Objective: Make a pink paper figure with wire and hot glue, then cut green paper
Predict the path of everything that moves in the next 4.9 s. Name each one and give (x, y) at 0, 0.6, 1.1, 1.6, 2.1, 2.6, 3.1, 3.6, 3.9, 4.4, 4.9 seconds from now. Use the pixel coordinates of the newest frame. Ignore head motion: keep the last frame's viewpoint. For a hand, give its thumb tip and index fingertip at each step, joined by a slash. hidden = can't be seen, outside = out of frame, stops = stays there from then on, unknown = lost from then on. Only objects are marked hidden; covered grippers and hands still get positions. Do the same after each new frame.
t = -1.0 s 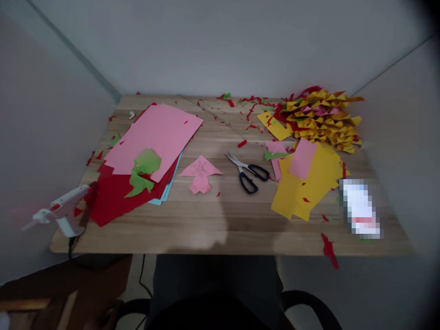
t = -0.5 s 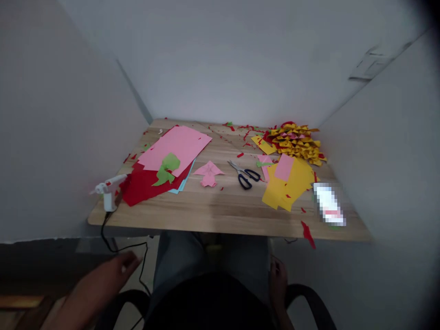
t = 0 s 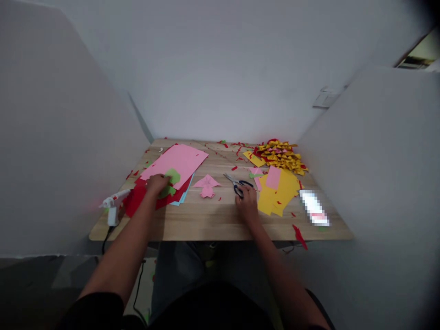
black-handled scissors: (237, 185) (237, 188) (228, 235) (223, 228) (222, 228) (220, 232) (219, 228) (222, 230) (217, 239) (217, 233) (215, 231)
green paper piece: (171, 180) (190, 175) (217, 193) (214, 205) (211, 206) (214, 211) (210, 207) (212, 210) (213, 211) (212, 213) (211, 215)
left hand: (173, 169)/(169, 167) (187, 172)/(184, 177) (214, 192)/(212, 200) (214, 200)/(215, 194) (213, 199)/(210, 195) (214, 203)/(215, 194) (211, 201)/(210, 195) unknown
right hand: (239, 195)/(239, 189) (238, 187)/(241, 183) (227, 245)/(222, 235) (217, 233)/(217, 229) (221, 230)/(217, 230) (223, 235)/(215, 235) (217, 231)/(213, 231) (221, 233)/(216, 233) (217, 244)/(211, 244) (215, 233)/(210, 231) (213, 233)/(209, 233)

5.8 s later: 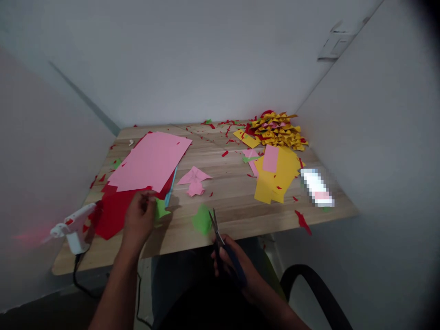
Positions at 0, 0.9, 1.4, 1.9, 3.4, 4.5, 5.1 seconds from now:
black-handled scissors: (220, 239) (212, 157) (220, 157) (225, 159) (206, 172) (204, 175) (215, 178)
green paper piece: (202, 220) (199, 217) (206, 213) (213, 170) (186, 164) (182, 165) (191, 167)
long green paper offcut: (160, 209) (148, 212) stops
left hand: (155, 197)/(154, 194) (196, 212)/(193, 212) (204, 205)/(203, 204) (210, 161)/(207, 161) (187, 160)/(186, 159) (189, 159)/(187, 164) (199, 162)/(197, 163)
right hand: (219, 248)/(213, 244) (212, 164)/(216, 153) (217, 160)/(223, 151) (218, 159)/(223, 150) (200, 179)/(201, 166) (200, 181)/(201, 168) (212, 184)/(211, 174)

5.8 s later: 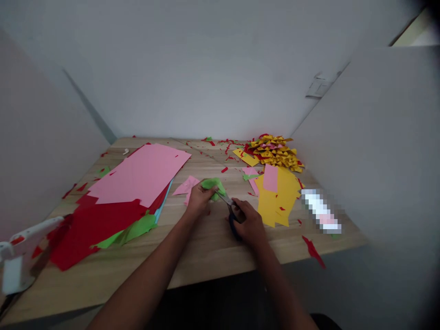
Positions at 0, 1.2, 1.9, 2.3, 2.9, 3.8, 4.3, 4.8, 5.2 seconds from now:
black-handled scissors: (232, 209) (234, 208) (235, 209) (235, 209) (242, 203) (238, 202) (239, 203) (238, 202) (236, 204)
green paper piece: (214, 188) (218, 190) (221, 191) (223, 195) (220, 194) (179, 240) stops
left hand: (221, 187)/(216, 185) (223, 190)/(218, 187) (224, 192)/(218, 183) (228, 197)/(222, 185) (224, 190)/(223, 193) (169, 225)/(170, 216) (163, 228)/(165, 226) (165, 231)/(166, 212) (160, 240)/(162, 231)
right hand: (229, 217)/(231, 199) (230, 216)/(235, 201) (231, 215)/(235, 202) (232, 214)/(236, 202) (240, 209)/(250, 196) (237, 212)/(243, 199) stops

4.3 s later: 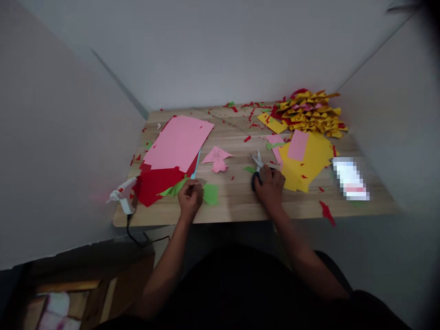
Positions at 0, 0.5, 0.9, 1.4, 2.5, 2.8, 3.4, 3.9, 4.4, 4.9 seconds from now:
black-handled scissors: (258, 170) (258, 169) (255, 171) (260, 170) (246, 217) (244, 218) (247, 217) (241, 217) (240, 222) (243, 219)
green paper piece: (210, 194) (210, 194) (210, 194) (216, 193) (235, 197) (228, 197) (221, 194) (223, 200) (220, 200) (219, 206)
left hand: (198, 187)/(199, 186) (199, 189)/(198, 177) (197, 195)/(197, 189) (213, 194)/(213, 193) (229, 196)/(225, 194) (223, 196)/(220, 193) (216, 194)/(213, 189) (218, 196)/(217, 200) (213, 196)/(212, 192) (216, 200)/(213, 194)
right hand: (257, 177)/(265, 166) (257, 177)/(264, 166) (257, 176)/(263, 168) (246, 194)/(241, 192) (235, 227)/(238, 212) (234, 225)/(237, 217) (236, 226)/(240, 220) (234, 229)/(234, 219) (231, 232)/(233, 223) (234, 226)/(236, 224)

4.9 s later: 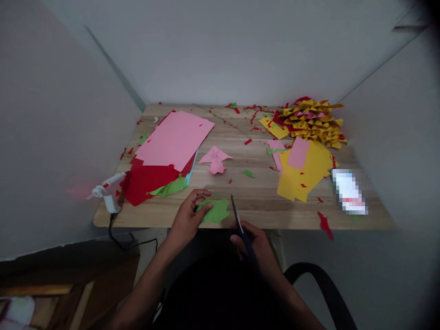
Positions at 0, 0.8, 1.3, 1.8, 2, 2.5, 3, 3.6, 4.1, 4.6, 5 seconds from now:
black-handled scissors: (240, 227) (234, 232) (232, 230) (230, 229) (229, 229) (232, 231) (233, 231) (236, 230) (231, 233) (231, 233) (226, 234)
left hand: (212, 204)/(209, 197) (211, 206)/(209, 197) (210, 197)/(209, 193) (221, 206)/(218, 205) (219, 206)/(217, 204) (216, 206)/(212, 211) (219, 205)/(214, 213) (217, 208)/(211, 209) (218, 205)/(214, 209) (220, 209)/(215, 210) (217, 203)/(213, 210)
right hand: (229, 234)/(231, 231) (225, 244)/(228, 238) (224, 242)/(224, 228) (221, 238)/(222, 224) (220, 239)/(221, 226) (223, 239)/(225, 231) (222, 239)/(226, 233) (225, 238)/(228, 233) (224, 245)/(224, 229) (223, 245)/(222, 231) (219, 247)/(219, 232)

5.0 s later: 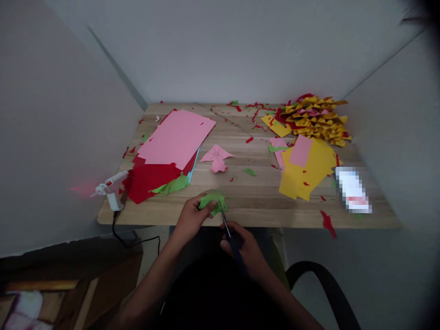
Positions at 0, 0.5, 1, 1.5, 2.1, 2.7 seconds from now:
black-handled scissors: (228, 232) (230, 228) (250, 221) (275, 210) (271, 204) (254, 189)
green paper piece: (213, 202) (214, 210) (225, 200) (249, 194) (249, 196) (235, 178)
left hand: (218, 201)/(215, 208) (219, 202)/(210, 206) (231, 198)/(226, 187) (253, 196)/(243, 195) (256, 200)/(247, 189) (236, 176)/(235, 170)
right hand: (221, 245)/(220, 230) (221, 237)/(222, 225) (243, 230)/(244, 216) (270, 218)/(274, 202) (267, 213)/(271, 196) (251, 194)/(252, 179)

